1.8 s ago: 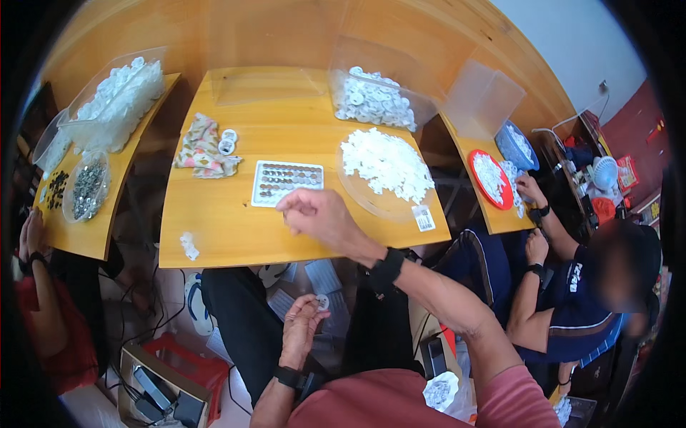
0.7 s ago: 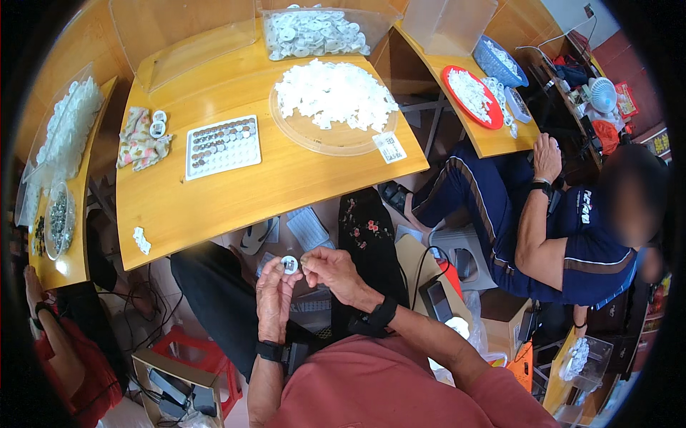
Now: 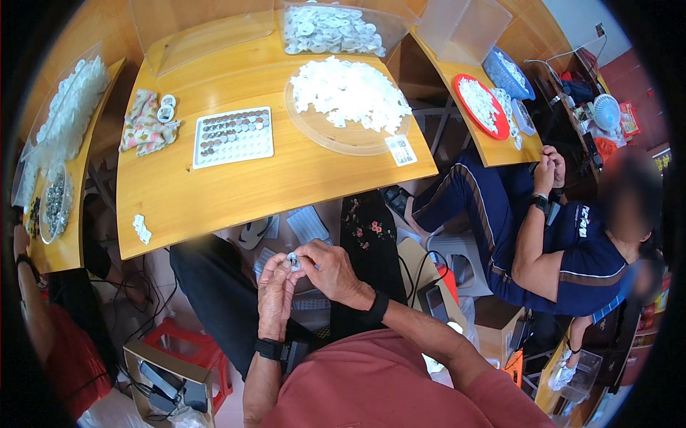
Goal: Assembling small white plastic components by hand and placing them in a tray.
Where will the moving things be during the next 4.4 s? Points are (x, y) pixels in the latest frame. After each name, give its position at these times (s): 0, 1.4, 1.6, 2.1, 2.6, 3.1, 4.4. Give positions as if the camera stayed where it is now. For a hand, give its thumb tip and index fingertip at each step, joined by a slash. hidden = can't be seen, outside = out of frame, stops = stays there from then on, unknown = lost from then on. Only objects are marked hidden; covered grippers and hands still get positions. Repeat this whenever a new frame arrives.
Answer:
round white plastic housing: (293, 261) (299, 260) (300, 260) (298, 262) (299, 270) (297, 276) (309, 271)
left hand: (284, 263)/(287, 257) (293, 263)/(296, 254) (292, 263)/(297, 253) (286, 263)/(293, 254) (284, 267)/(294, 258) (285, 278)/(294, 268) (292, 266)/(306, 260)
right hand: (303, 259)/(303, 257) (308, 255)/(312, 254) (305, 255)/(308, 256) (299, 264)/(302, 260) (306, 264)/(305, 261) (305, 274)/(304, 264) (318, 266)/(316, 260)

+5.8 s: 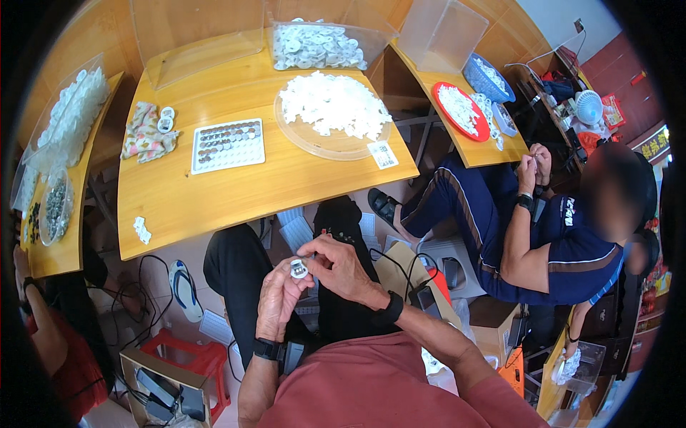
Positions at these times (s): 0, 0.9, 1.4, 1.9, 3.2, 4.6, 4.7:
right hand: (307, 260)/(306, 253) (304, 271)/(304, 259) (305, 269)/(306, 257) (305, 262)/(305, 258) (300, 278)/(305, 263) (306, 277)/(310, 265) (306, 277)/(309, 265)

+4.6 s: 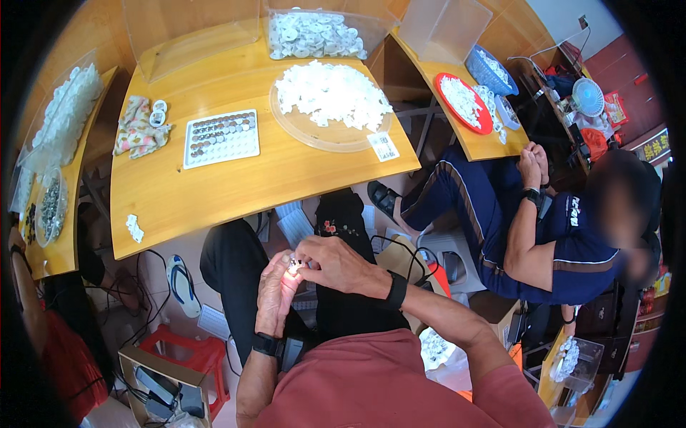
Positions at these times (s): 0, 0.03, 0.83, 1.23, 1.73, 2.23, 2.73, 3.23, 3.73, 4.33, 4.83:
small white plastic cover: hidden hidden hidden hidden hidden hidden hidden hidden hidden (299, 226) (297, 257)
right hand: (303, 270)/(307, 258) (303, 269)/(306, 257) (310, 268)/(308, 256) (311, 246)/(311, 241) (301, 254)/(297, 248) (300, 246)/(294, 243) (348, 135)/(345, 129) (335, 125)/(335, 119) (321, 127)/(320, 122) (310, 228)/(303, 220) (304, 258)/(300, 252)

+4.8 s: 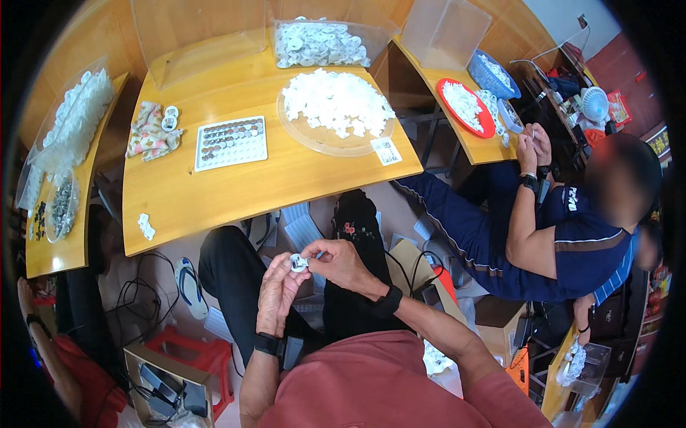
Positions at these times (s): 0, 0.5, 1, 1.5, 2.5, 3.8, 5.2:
right hand: (310, 263)/(307, 256) (310, 256)/(306, 247) (311, 254)/(306, 252) (309, 255)/(306, 246) (304, 261)/(302, 259) (300, 259)/(299, 253) (296, 263)/(295, 257)

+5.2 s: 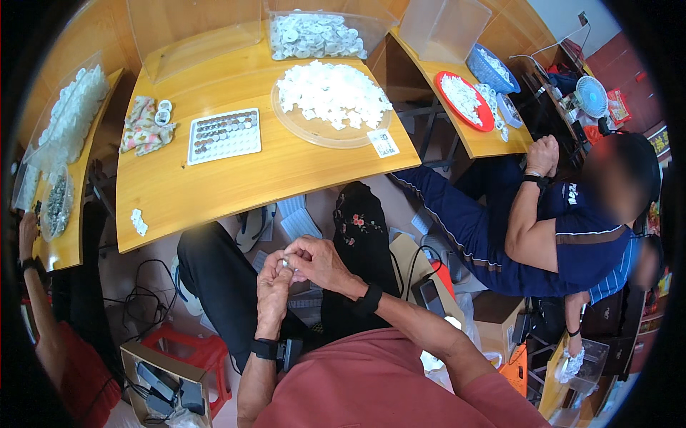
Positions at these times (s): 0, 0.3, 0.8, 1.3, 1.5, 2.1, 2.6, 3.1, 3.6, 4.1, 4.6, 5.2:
round white plastic housing: (284, 263) (282, 264) (293, 265) (293, 270) (289, 268) (293, 264) (286, 264) (291, 206) hidden hidden hidden hidden
round white plastic housing: (162, 118) (162, 118) (162, 118) (162, 118) (162, 118) (162, 118) (162, 118) (162, 118) (162, 118) (163, 121) (216, 152) (300, 260)
left hand: (289, 266)/(293, 251) (287, 268)/(287, 253) (294, 270)/(296, 256) (287, 272)/(293, 259) (282, 270)/(289, 259) (285, 267)/(285, 251) (289, 270)/(281, 249) (283, 262)/(284, 247) (296, 264)/(302, 259) (296, 269)/(303, 264) (271, 263)/(279, 255) (287, 259)/(295, 249)
right hand: (291, 258)/(290, 252) (288, 255)/(288, 254) (298, 257)/(294, 259) (297, 259)/(292, 261) (296, 258)/(290, 260) (293, 255)/(291, 258) (289, 261)/(285, 261) (291, 192)/(292, 196) (278, 49)/(274, 55) (173, 121)/(164, 123) (228, 150)/(217, 143) (301, 252)/(297, 247)

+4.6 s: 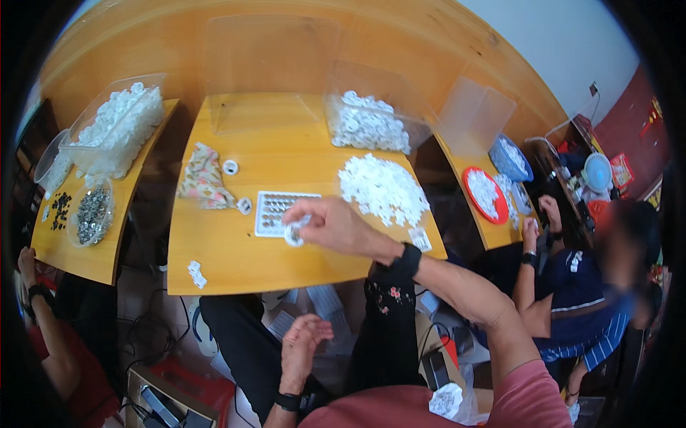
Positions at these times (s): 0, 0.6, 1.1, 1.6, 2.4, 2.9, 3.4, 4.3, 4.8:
round white plastic housing: (295, 232) (341, 328) (337, 324) (333, 326) (333, 328) (335, 326) (328, 322) (331, 326) (333, 327)
left hand: (313, 327)/(321, 321) (327, 326)/(335, 318) (327, 326)/(332, 318) (321, 322)/(328, 318) (320, 325)/(326, 319) (323, 323)/(331, 319) (321, 323)/(327, 317) stops
right hand: (303, 232)/(293, 222) (342, 322)/(339, 317) (343, 318)/(342, 320) (337, 323)/(339, 324) (292, 227)/(287, 223) (282, 224)/(280, 220) (338, 318)/(329, 315) (340, 334)/(334, 328) (342, 327)/(338, 322)

